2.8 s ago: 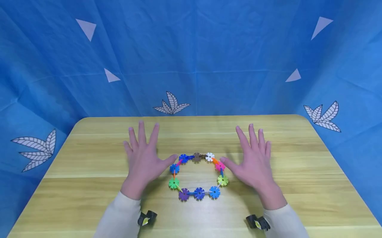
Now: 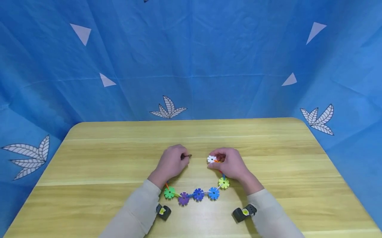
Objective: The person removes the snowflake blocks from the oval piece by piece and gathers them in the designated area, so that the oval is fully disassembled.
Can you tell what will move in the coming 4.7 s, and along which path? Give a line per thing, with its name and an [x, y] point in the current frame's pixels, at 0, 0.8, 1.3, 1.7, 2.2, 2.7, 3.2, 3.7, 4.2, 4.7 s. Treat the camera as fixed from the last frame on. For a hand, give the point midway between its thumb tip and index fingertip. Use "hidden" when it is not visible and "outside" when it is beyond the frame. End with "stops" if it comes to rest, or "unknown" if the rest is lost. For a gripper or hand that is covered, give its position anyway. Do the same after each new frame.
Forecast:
oval chain of colorful snowflake blocks: [198, 194] [196, 200] [196, 202] [197, 203] [197, 204] [197, 205] [197, 204] [197, 204] [197, 204] [194, 205]
brown snowflake block: [188, 156] [190, 158] [192, 160] [195, 162] [196, 163] [196, 163] [196, 163] [196, 164] [196, 163] [203, 160]
left hand: [192, 159] [188, 161] [189, 162] [192, 164] [195, 166] [193, 166] [193, 166] [193, 167] [193, 167] [189, 166]
right hand: [209, 161] [205, 163] [204, 164] [202, 162] [198, 163] [197, 164] [197, 164] [197, 165] [197, 165] [204, 162]

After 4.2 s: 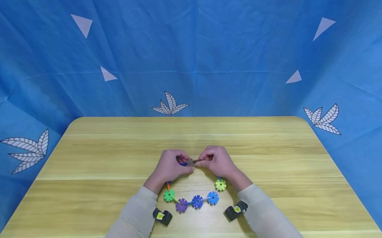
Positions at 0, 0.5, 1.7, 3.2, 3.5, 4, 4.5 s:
brown snowflake block: [197, 161] [204, 158] [225, 150] [234, 150] [234, 149] hidden hidden
blue snowflake block: hidden hidden [181, 164] [181, 164] [181, 164] [184, 163] [188, 161]
right hand: [198, 162] [206, 159] [225, 152] [236, 148] [235, 148] [224, 149] [208, 155]

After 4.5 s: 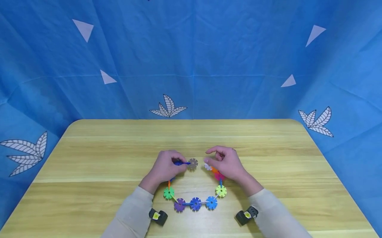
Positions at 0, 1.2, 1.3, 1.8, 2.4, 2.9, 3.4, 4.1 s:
brown snowflake block: [193, 163] [195, 165] [195, 166] [195, 166] [198, 164] [205, 162] [219, 157] [241, 150]
right hand: [206, 156] [193, 166] [193, 166] [194, 167] [198, 165] [204, 163] [218, 156] [240, 149]

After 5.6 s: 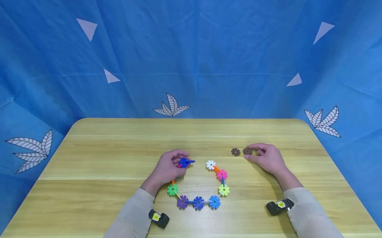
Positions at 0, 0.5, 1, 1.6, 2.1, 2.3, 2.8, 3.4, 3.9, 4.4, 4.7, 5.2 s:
blue snowflake block: [191, 161] [194, 160] [198, 164] [198, 164] [198, 164] [199, 164] [199, 164] [199, 165] [208, 163] [226, 158] [239, 156] [254, 153]
right hand: [246, 151] [247, 151] [240, 151] [215, 159] [202, 164] [200, 164] [198, 166] [201, 166] [209, 165] [226, 160] [239, 158] [254, 155]

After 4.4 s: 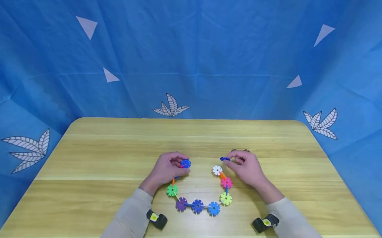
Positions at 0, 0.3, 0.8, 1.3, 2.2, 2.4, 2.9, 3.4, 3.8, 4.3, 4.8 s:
oval chain of colorful snowflake blocks: [198, 206] [197, 206] [197, 206] [197, 206] [199, 206] [199, 205] [197, 204] [191, 202] stops
blue snowflake block: [225, 159] [239, 157] [254, 155] [258, 153] stops
right hand: [226, 161] [238, 159] [253, 156] [258, 155] [260, 152] [259, 152] [258, 152] [258, 152] [256, 150] [238, 154] [216, 157]

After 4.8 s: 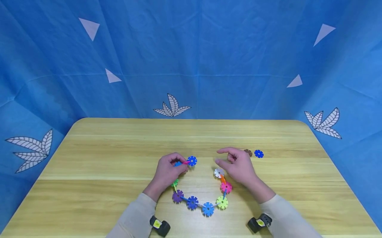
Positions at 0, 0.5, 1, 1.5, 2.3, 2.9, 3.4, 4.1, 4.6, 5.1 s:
oval chain of colorful snowflake blocks: [192, 202] [192, 203] [190, 206] [190, 206] [186, 209] [185, 211] [183, 211] [184, 211] [184, 212] [179, 213]
blue snowflake block: [192, 161] [193, 162] [194, 164] [195, 165] [195, 167] [196, 169] [197, 170] [197, 170] [196, 170] [206, 166]
right hand: [217, 156] [201, 161] [194, 165] [193, 166] [193, 168] [194, 170] [195, 170] [194, 171] [194, 172] [200, 169]

